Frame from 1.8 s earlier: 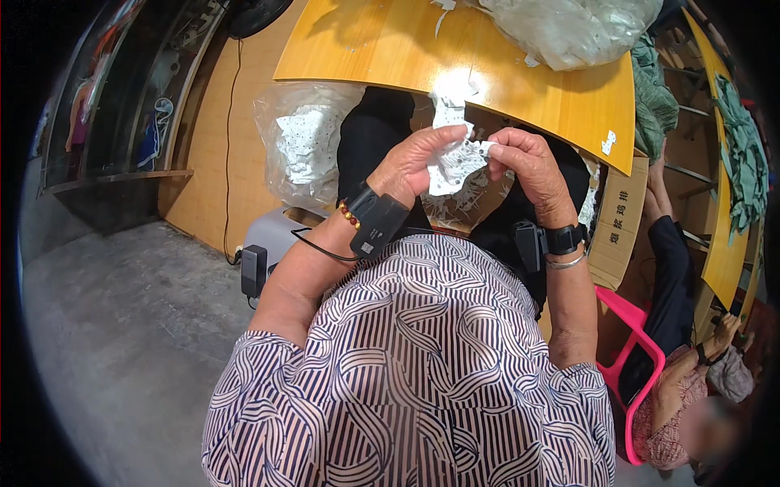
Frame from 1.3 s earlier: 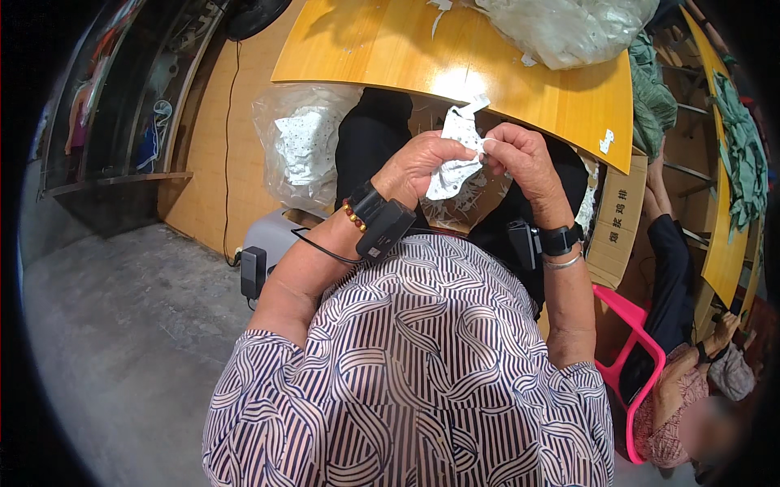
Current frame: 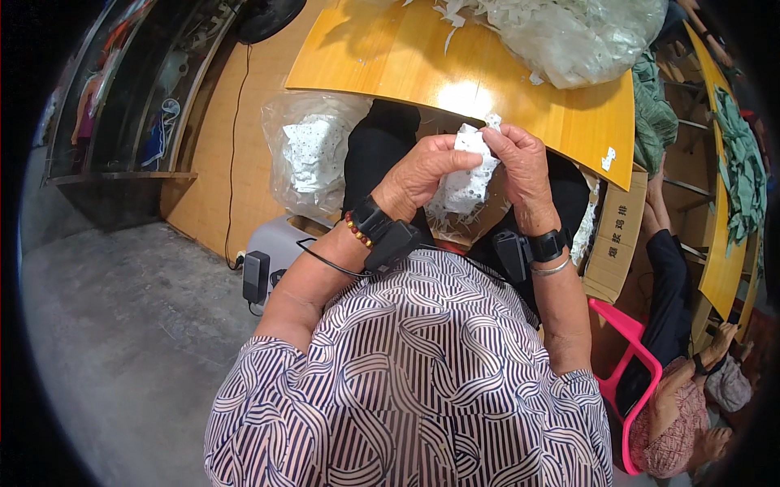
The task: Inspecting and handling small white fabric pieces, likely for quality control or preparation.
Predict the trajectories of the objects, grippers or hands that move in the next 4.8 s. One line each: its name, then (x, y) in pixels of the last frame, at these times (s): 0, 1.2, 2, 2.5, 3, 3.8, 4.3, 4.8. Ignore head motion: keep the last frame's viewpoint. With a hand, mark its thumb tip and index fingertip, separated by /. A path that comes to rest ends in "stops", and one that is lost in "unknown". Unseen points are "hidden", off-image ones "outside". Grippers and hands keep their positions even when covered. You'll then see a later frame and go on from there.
white speckled fabric piece: (469, 174) (425, 172) (301, 142) (301, 142) hidden hidden hidden hidden
white speckled fabric piece: hidden hidden hidden hidden (509, 11) (474, 115) (458, 170) (460, 185)
left hand: (475, 158)/(487, 155) (418, 121)/(442, 124) (311, 154)/(317, 153) (315, 139)/(323, 132) (399, 127)/(411, 119) (432, 111)/(432, 90) (479, 153)/(482, 143) (477, 150)/(485, 152)
right hand: (490, 131)/(485, 139) (474, 173)/(480, 168) (518, 34)/(520, 40) (519, 14)/(520, 25) (519, 5)/(518, 8) (496, 132)/(489, 136) (484, 156)/(479, 157) (498, 164)/(505, 152)

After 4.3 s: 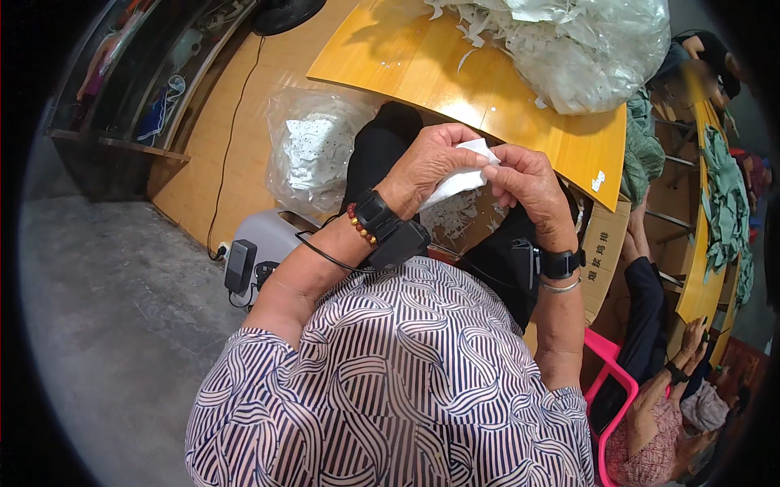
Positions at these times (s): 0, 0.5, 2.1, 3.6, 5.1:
white speckled fabric piece: (463, 175) (469, 198) (490, 168) (423, 190) (298, 135)
left hand: (486, 160)/(487, 153) (485, 156)/(491, 160) (446, 136)/(487, 173) (415, 192)/(428, 150) (359, 141)/(380, 131)
right hand: (489, 164)/(483, 165) (497, 176)/(504, 166) (492, 150)/(487, 142) (482, 187)/(484, 177) (517, 71)/(513, 78)

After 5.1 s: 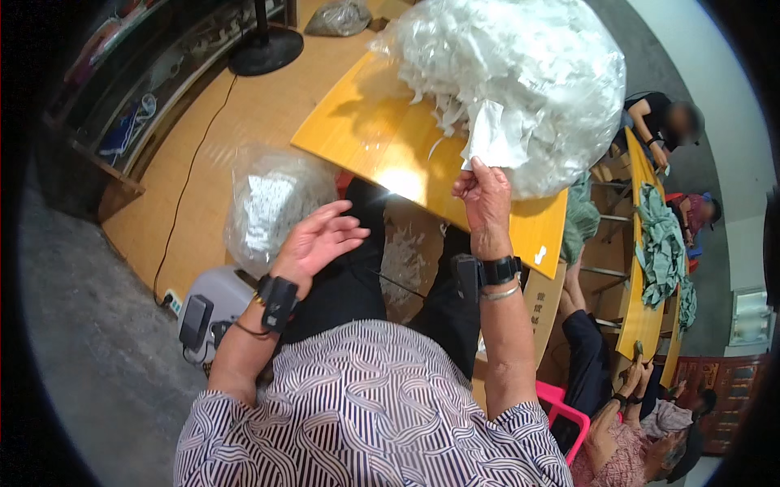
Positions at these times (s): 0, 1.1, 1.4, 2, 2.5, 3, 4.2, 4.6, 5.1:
white speckled fabric piece: (491, 135) (449, 266) (429, 282) (418, 267) (423, 277) (408, 284) (440, 252) (413, 245) (409, 240)
left hand: (330, 214)/(349, 206) (395, 240)/(406, 245) (410, 237)/(432, 263) (418, 253)/(427, 241) (431, 266)/(439, 255) (428, 275)/(431, 269) (387, 229)/(402, 246) (409, 231)/(420, 226) (403, 221)/(414, 212)
right hand: (479, 160)/(474, 167) (448, 297)/(447, 283) (444, 316)/(438, 298) (436, 309)/(431, 288) (454, 269)/(442, 270) (441, 271)/(436, 271) (447, 251)/(444, 241) (417, 282)/(418, 273) (454, 261)/(446, 254)

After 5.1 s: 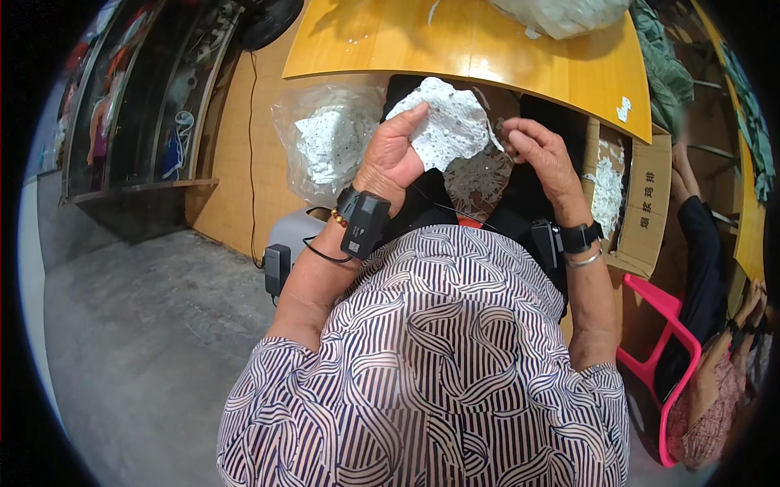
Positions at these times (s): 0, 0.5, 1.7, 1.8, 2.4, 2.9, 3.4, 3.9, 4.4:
white speckled fabric piece: (445, 123) (443, 146) (441, 132) (444, 135) (416, 133) (348, 142) (321, 139) hidden hidden
left hand: (424, 104)/(441, 90) (433, 118)/(450, 116) (429, 105)/(447, 106) (432, 109)/(450, 109) (409, 116)/(425, 108) (350, 133)/(348, 126) (336, 161)/(343, 162) (326, 146)/(333, 138) (423, 117)/(433, 108)
right hand: (514, 136)/(505, 130) (488, 145)/(483, 145) (464, 168)/(455, 158) (461, 166)/(454, 161) (493, 139)/(500, 118) (497, 159)/(493, 143) (455, 82)/(466, 76) outside outside

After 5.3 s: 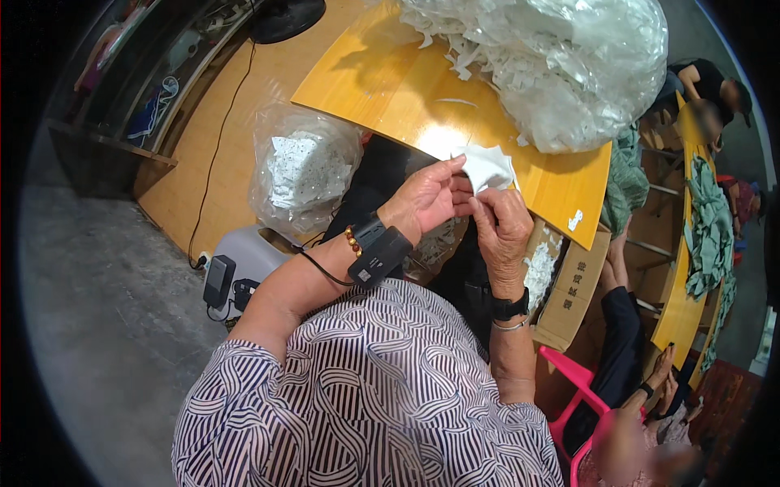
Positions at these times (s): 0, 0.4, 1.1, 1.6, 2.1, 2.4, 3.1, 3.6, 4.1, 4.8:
white fabric piece with jagged edges: (486, 168) (449, 188) (439, 203) (416, 198) (364, 169) (389, 183) (319, 143) (299, 155) hidden hidden
left hand: (459, 158)/(481, 165) (454, 188)/(464, 172) (445, 196)/(454, 182) (436, 191)/(437, 181) (356, 149)/(368, 144) (388, 174)/(391, 158) (298, 143)/(311, 137) (306, 193)/(312, 194) (322, 177)/(333, 171) (452, 164)/(472, 177)
right hand: (476, 199)/(484, 198) (441, 243)/(448, 240) (474, 202)/(464, 204) (453, 200)/(456, 200) (426, 214)/(431, 197) (413, 204)/(414, 212) (429, 209)/(428, 211) (478, 160)/(477, 158) (574, 79)/(577, 83) (462, 219)/(470, 216)

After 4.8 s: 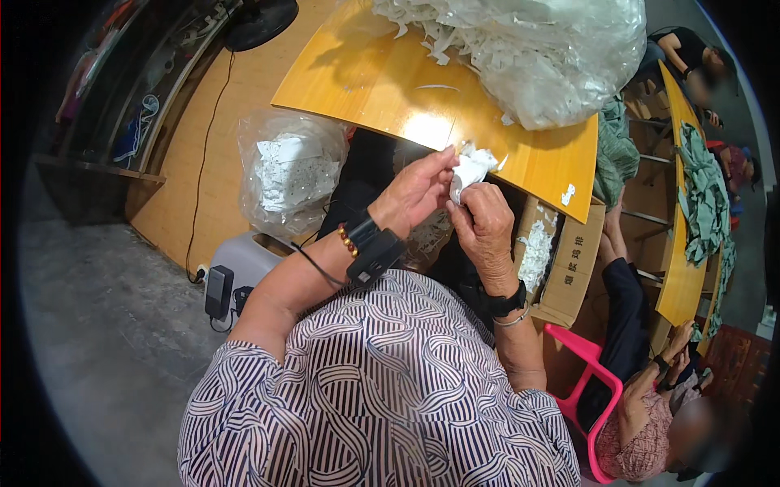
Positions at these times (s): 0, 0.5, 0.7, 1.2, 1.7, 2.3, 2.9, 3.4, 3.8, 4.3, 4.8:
white fabric piece: (472, 169) (469, 177) (459, 187) (427, 197) (428, 205) (417, 229) (410, 220) (401, 235) (403, 205) (423, 194) (441, 188)
left hand: (441, 150)/(462, 161) (447, 177)/(461, 181) (445, 181)/(449, 183) (429, 163)/(433, 166) (435, 180)/(437, 182) (441, 213)/(441, 211) (419, 184)/(428, 183) (422, 215)/(427, 211) (400, 168)/(412, 169) (405, 178)/(409, 161) (379, 183)/(383, 169)
right hand: (456, 204)/(464, 200) (442, 222)/(446, 216) (433, 226)/(437, 219) (461, 203)/(468, 200) (464, 199)/(463, 189) (450, 200)/(451, 205) (435, 212)/(430, 205) (433, 210)/(433, 207) (444, 190)/(445, 181) (453, 181)/(441, 174) (458, 176)/(447, 165)

